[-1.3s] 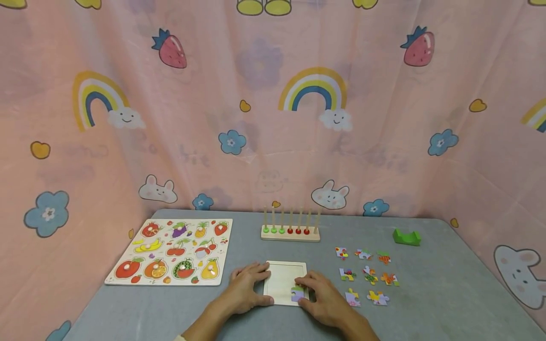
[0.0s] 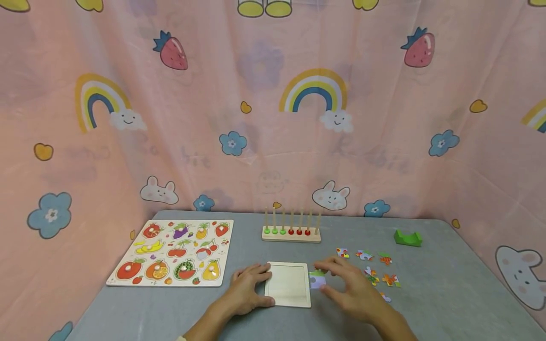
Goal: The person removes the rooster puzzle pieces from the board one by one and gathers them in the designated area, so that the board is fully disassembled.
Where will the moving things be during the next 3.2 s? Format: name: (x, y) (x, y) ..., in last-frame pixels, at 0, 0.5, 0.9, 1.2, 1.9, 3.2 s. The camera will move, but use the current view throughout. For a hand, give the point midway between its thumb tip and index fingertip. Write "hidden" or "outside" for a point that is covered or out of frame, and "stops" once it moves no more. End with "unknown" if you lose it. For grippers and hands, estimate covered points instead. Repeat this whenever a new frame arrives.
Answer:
purple and green jigsaw piece: (317, 280) (335, 279) (350, 279) (360, 280) (386, 285) hidden
right hand: (322, 275) (339, 275) (354, 275) (363, 275) (389, 280) unknown

